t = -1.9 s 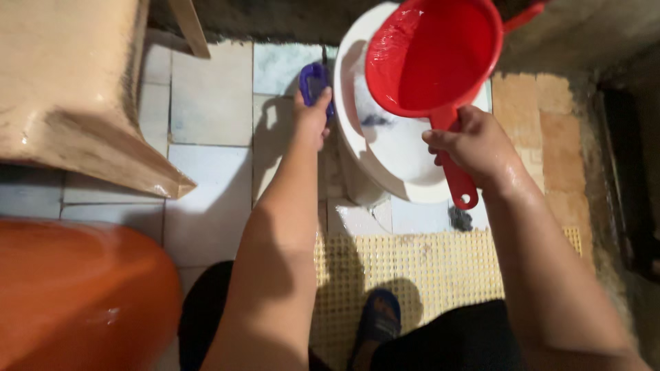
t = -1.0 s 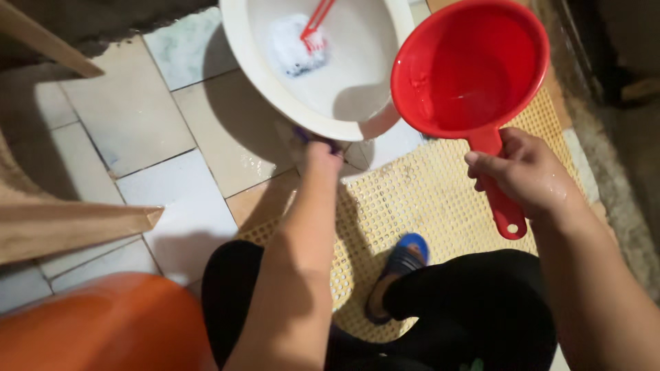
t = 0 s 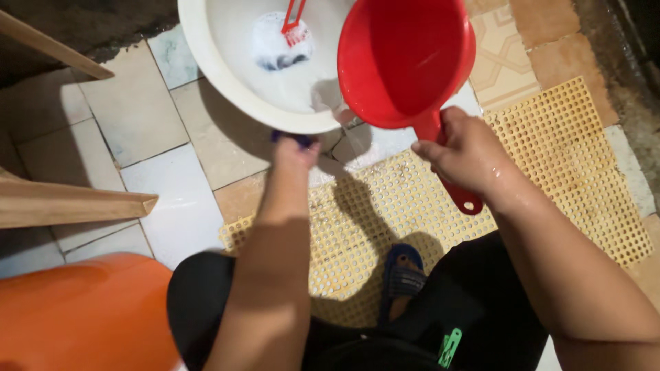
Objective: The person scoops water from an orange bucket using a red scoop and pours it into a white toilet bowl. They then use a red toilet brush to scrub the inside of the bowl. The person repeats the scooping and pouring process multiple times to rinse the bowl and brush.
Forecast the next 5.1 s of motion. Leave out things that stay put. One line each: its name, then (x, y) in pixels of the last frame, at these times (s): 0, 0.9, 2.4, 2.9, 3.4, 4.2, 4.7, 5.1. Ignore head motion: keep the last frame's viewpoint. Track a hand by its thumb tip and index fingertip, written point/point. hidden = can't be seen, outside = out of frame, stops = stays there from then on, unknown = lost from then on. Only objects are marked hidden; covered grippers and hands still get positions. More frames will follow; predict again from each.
red water scoop: (408, 67) (384, 48) (179, 148) (178, 156) (164, 201) outside outside outside
purple scrub brush: (293, 138) (291, 158) (300, 183) (314, 178) (315, 187) (210, 249) (159, 275) (158, 276)
left hand: (292, 131)/(298, 126) (282, 157)/(292, 158) (205, 175)/(218, 170) (219, 187)/(219, 179) (220, 260)/(220, 239) outside outside outside
right hand: (417, 147)/(435, 139) (404, 145)/(418, 127) (294, 206)/(297, 185) (318, 196)/(319, 185) (327, 201)/(320, 179) (210, 260)/(218, 233) (168, 289)/(174, 257) (171, 291)/(180, 258)

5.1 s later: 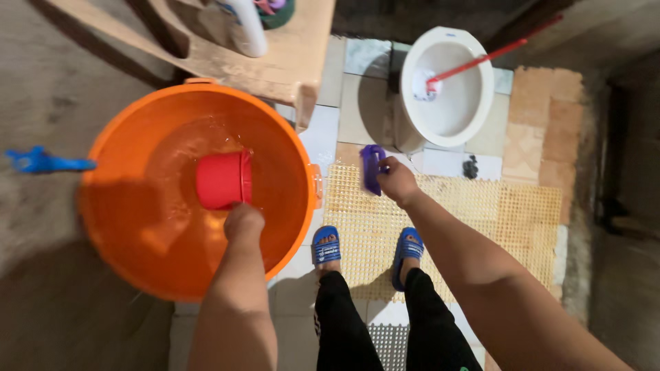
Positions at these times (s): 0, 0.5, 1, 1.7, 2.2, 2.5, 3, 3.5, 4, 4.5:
red water scoop: (225, 181) (241, 194) (304, 176) (538, 185) (546, 157) (548, 145) (582, 113) (552, 131) (522, 144) (524, 154)
purple scrub brush: (371, 169) (390, 179) (417, 181) (509, 183) (511, 169) (512, 170) (552, 133) (541, 152) (500, 169) (494, 167)
left hand: (254, 216)/(248, 214) (255, 231)/(254, 228) (315, 250)/(311, 237) (521, 250)/(510, 218) (531, 223)/(517, 198) (532, 208)/(518, 182) (569, 168)/(555, 148) (548, 171)/(535, 162) (515, 177)/(507, 166) (512, 181)/(507, 170)
right hand: (382, 179)/(382, 166) (399, 189)/(397, 177) (432, 191)/(426, 183) (496, 180)/(490, 178) (518, 165)/(516, 169) (521, 171)/(518, 171) (546, 140)/(543, 135) (540, 157)/(539, 151) (487, 171)/(490, 173) (480, 175)/(480, 177)

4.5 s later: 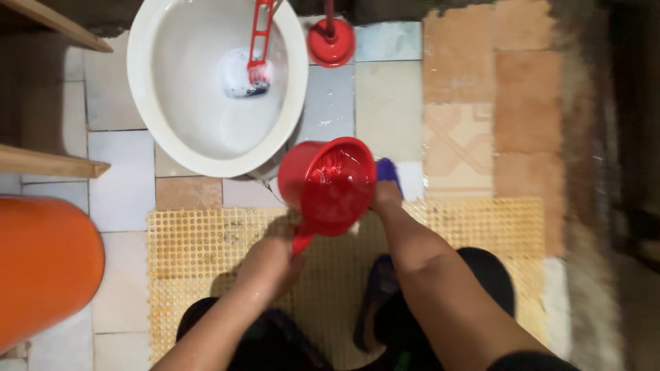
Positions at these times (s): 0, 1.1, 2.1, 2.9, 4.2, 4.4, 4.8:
purple scrub brush: (388, 176) (341, 222) (26, 327) outside outside outside outside
steel wool scourer: hidden hidden (130, 227) (7, 136) outside outside outside
left hand: (300, 248)/(295, 226) outside/(160, 331) outside outside outside outside outside
right hand: (367, 194)/(373, 195) (325, 159)/(320, 171) (7, 298)/(1, 299) outside outside outside outside

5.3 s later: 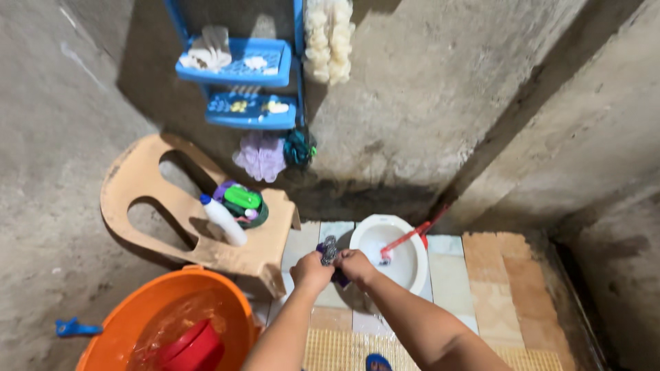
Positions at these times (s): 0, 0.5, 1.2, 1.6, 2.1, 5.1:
purple scrub brush: (336, 266) (350, 223) (356, 221) (363, 192) (352, 173) hidden
steel wool scourer: (329, 249) (331, 246) (338, 247) (341, 234) (317, 205) hidden
left hand: (332, 268)/(322, 260) (330, 255)/(325, 255) (338, 256)/(330, 254) (343, 245)/(330, 241) (317, 214)/(307, 211) unknown
right hand: (334, 264)/(335, 266) (355, 230)/(355, 222) (363, 223)/(362, 217) (369, 199)/(370, 191) (354, 179)/(354, 176) outside

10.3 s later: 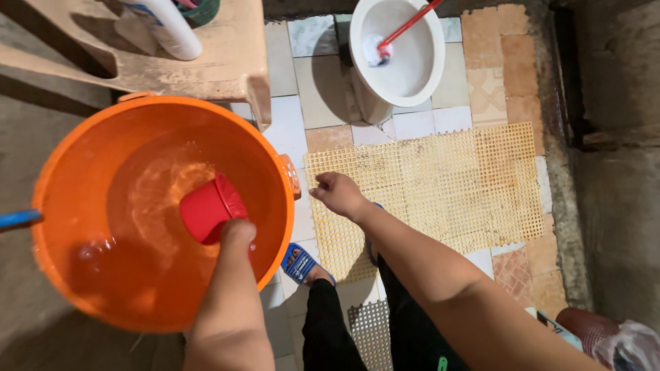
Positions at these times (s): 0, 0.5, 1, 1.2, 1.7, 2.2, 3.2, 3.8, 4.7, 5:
red water scoop: (213, 209) (235, 216) (260, 216) (379, 199) outside outside outside outside outside outside
left hand: (246, 226)/(244, 224) (242, 238)/(243, 240) (252, 262)/(246, 255) (299, 247)/(297, 228) (444, 204)/(444, 178) (486, 169)/(483, 140) (625, 76)/(615, 74) (602, 42)/(602, 36) outside outside
right hand: (311, 192)/(319, 181) (327, 190)/(333, 179) (348, 171)/(351, 161) (371, 160)/(371, 154) (443, 128)/(440, 131) (476, 104)/(467, 102) (612, 55)/(594, 63) outside outside (620, 2)/(621, 8)

